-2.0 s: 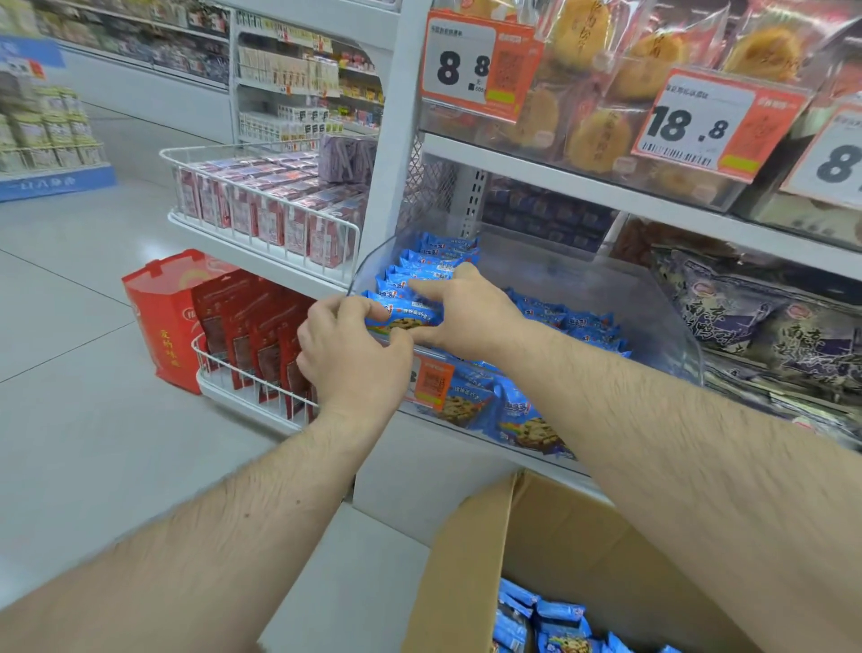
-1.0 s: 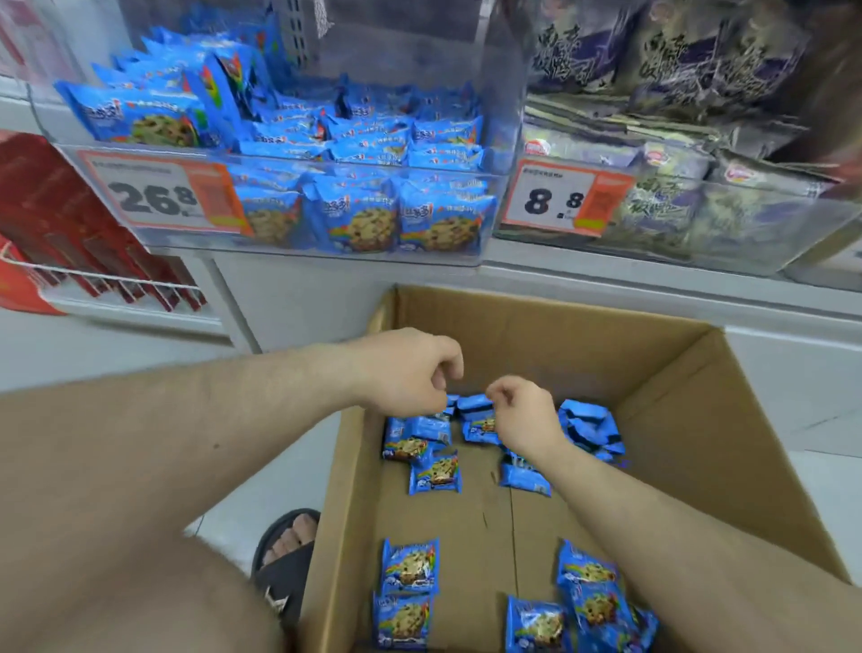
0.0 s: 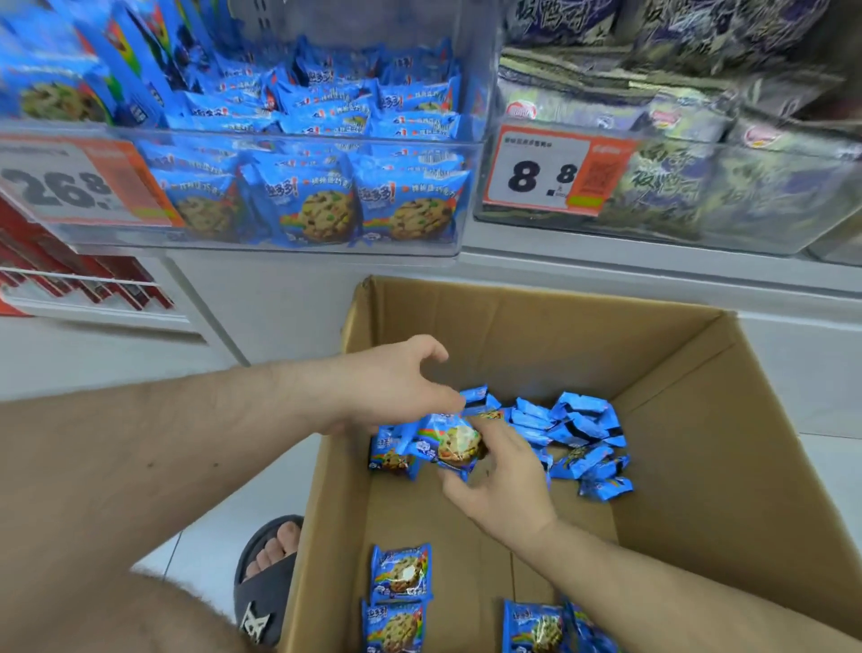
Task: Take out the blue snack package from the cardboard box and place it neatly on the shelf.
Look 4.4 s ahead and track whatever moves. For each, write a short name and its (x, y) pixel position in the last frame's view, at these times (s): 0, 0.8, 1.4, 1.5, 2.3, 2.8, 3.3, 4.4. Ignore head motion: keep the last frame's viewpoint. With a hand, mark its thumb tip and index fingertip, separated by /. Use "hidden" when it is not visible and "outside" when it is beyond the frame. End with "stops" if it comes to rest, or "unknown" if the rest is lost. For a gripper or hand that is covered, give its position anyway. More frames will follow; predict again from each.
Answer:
blue cookie packet: (57, 92) (57, 92) (57, 92) (57, 92) (57, 92) (57, 92) (6, 74) hidden
blue cookie packet: (448, 442) (434, 368) (424, 339) (409, 332) outside hidden hidden hidden
blue cookie packet: (490, 416) (478, 430) (522, 335) (505, 322) (147, 150) (126, 74) (94, 67) (64, 90)
left hand: (467, 403)/(456, 363) (427, 381)/(442, 355) (416, 381)/(446, 312) (436, 395)/(453, 311) (51, 169)/(21, 84) outside outside outside
right hand: (444, 466)/(457, 421) (482, 420)/(480, 432) (540, 342)/(518, 354) (527, 332)/(503, 342) (87, 186)/(52, 56) (71, 71)/(97, 49) (43, 39)/outside (59, 31)/(59, 41)

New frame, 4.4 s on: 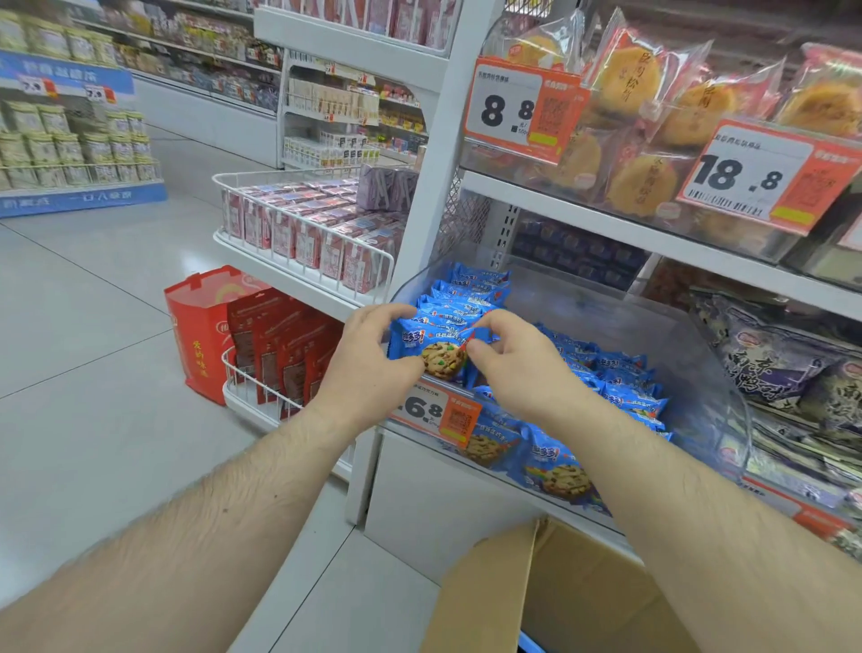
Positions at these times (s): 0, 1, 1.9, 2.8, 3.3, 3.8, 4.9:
blue cookie packet: hidden (446, 361) (443, 361) (438, 359) (426, 352) (401, 353) (473, 335)
blue cookie packet: (439, 350) (501, 342) (566, 352) (548, 364) (484, 372) (458, 370) (526, 307)
left hand: (411, 359)/(420, 308) (449, 360)/(444, 344) (422, 367)/(449, 338) (421, 362)/(468, 333) (420, 358)/(440, 319) (409, 327)/(432, 321) (464, 334)/(465, 298)
right hand: (470, 337)/(467, 341) (541, 343)/(510, 345) (615, 348)/(599, 353) (600, 343)/(583, 357) (524, 356)/(519, 370) (478, 376)/(483, 364) (534, 292)/(547, 308)

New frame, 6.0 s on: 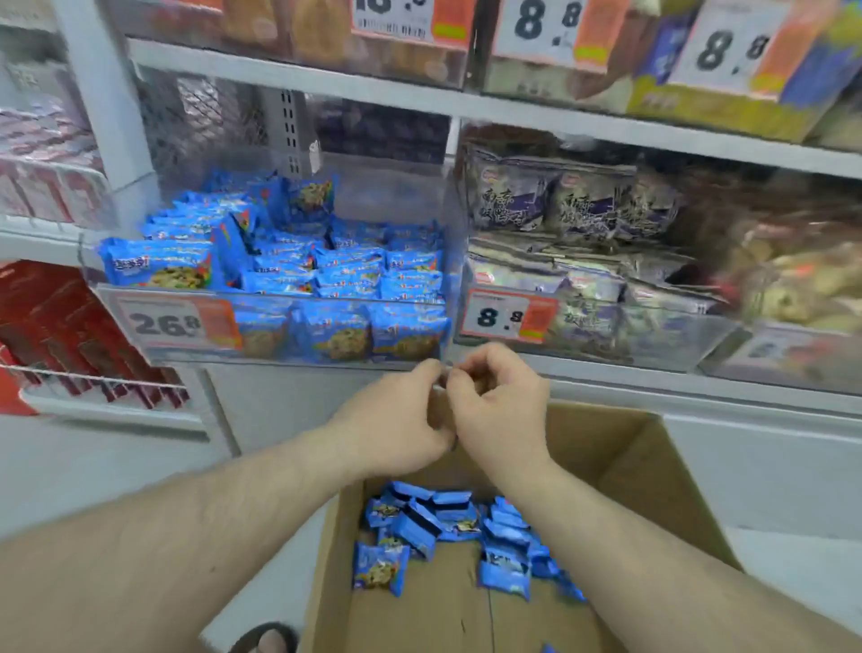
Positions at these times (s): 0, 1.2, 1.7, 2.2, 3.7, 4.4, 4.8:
blue cookie packet: hidden (422, 550) (405, 523) (408, 508) (295, 220) hidden hidden
blue cookie packet: hidden outside outside outside (282, 246) (300, 190) (292, 197)
left hand: (456, 428)/(453, 393) (433, 515)/(432, 447) (402, 522)/(420, 500) (404, 509)/(421, 484) (314, 288)/(270, 205) (280, 266)/(275, 284) (282, 271)/(276, 287)
right hand: (456, 370)/(459, 378) (429, 578)/(433, 542) outside outside (305, 282)/(320, 237) (297, 193)/(335, 164) (286, 203)/(315, 187)

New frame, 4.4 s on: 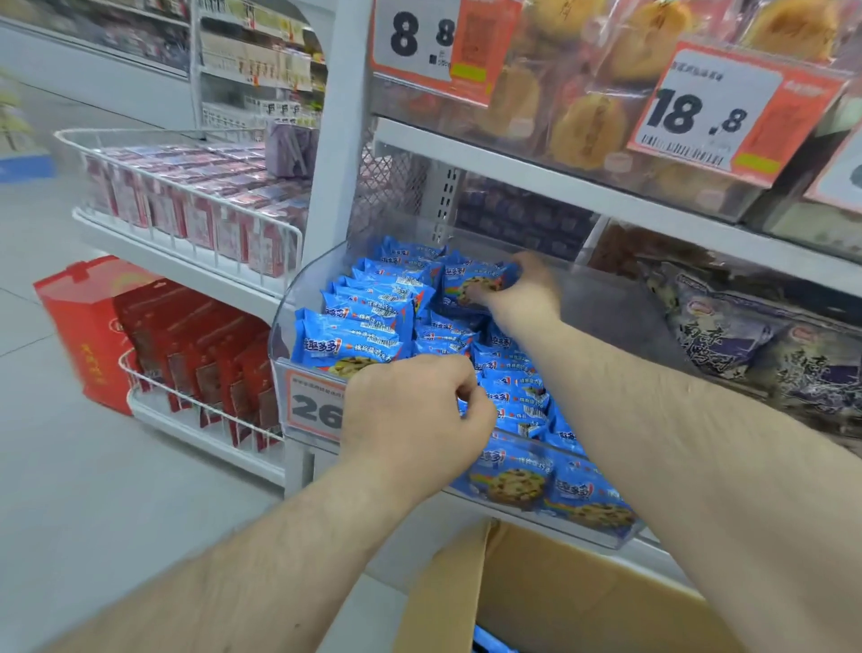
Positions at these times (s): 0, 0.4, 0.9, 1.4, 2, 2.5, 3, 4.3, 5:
left hand: (481, 389)/(461, 402) (481, 395)/(463, 408) (489, 385)/(475, 393) (661, 561)/(655, 543) outside outside outside outside outside
right hand: (468, 283)/(509, 259) (452, 290)/(480, 277) (450, 308)/(490, 285) (633, 401)/(629, 411) outside outside outside outside (793, 603)/(710, 526)

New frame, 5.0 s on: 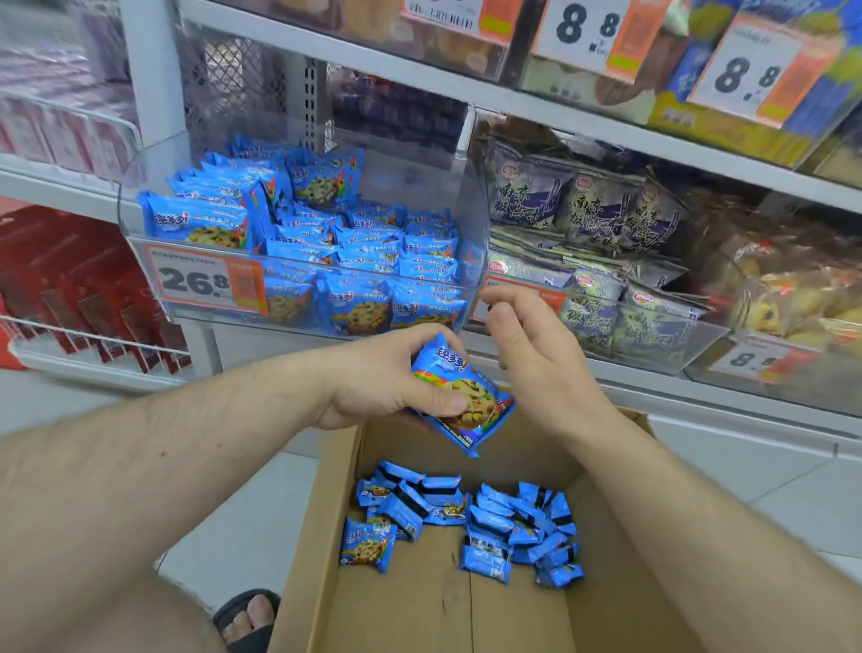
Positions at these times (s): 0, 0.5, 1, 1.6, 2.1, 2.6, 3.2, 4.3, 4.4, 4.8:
blue cookie packet: (455, 428) (396, 320) hidden hidden hidden hidden hidden hidden hidden hidden
blue cookie packet: (462, 394) (396, 278) (345, 193) (311, 202) (316, 207) stops
blue cookie packet: outside outside outside outside outside outside outside (462, 567) (461, 565) (456, 553)
left hand: (467, 409)/(467, 368) (402, 287)/(410, 250) (340, 249)/(337, 239) (336, 252)/(335, 267) (352, 254)/(356, 247) (473, 497)/(480, 497) (444, 548)/(458, 559) (464, 572)/(482, 528) (460, 569)/(476, 527) (455, 560)/(464, 535)
right hand: (478, 306)/(468, 298) (395, 319)/(382, 253) (348, 216)/(354, 174) (312, 206)/(329, 184) (334, 206)/(356, 154) (506, 453)/(500, 450) outside unknown

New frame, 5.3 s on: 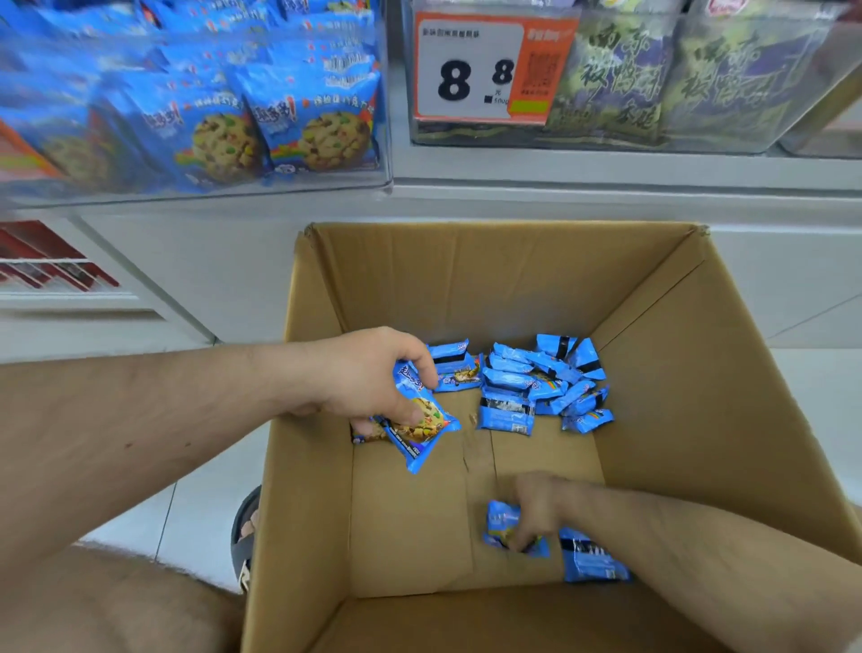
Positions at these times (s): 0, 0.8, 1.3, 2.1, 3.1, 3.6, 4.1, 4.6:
blue cookie packet: (418, 419) (170, 231) hidden hidden hidden hidden hidden hidden
blue cookie packet: (515, 528) (226, 284) outside outside outside stops
blue cookie packet: (593, 557) hidden hidden hidden hidden (589, 561) (547, 522) (425, 393)
left hand: (425, 412)/(434, 386) (331, 350)/(361, 229) (177, 203)/(112, 1) (105, 89)/(66, 44) (342, 289)/(357, 275) unknown
right hand: (511, 552)/(530, 528) (333, 293)/(348, 237) (111, 156)/(157, 49) outside (375, 146)/(377, 168) (569, 550)/(570, 533) (535, 517)/(551, 501) (447, 376)/(433, 396)

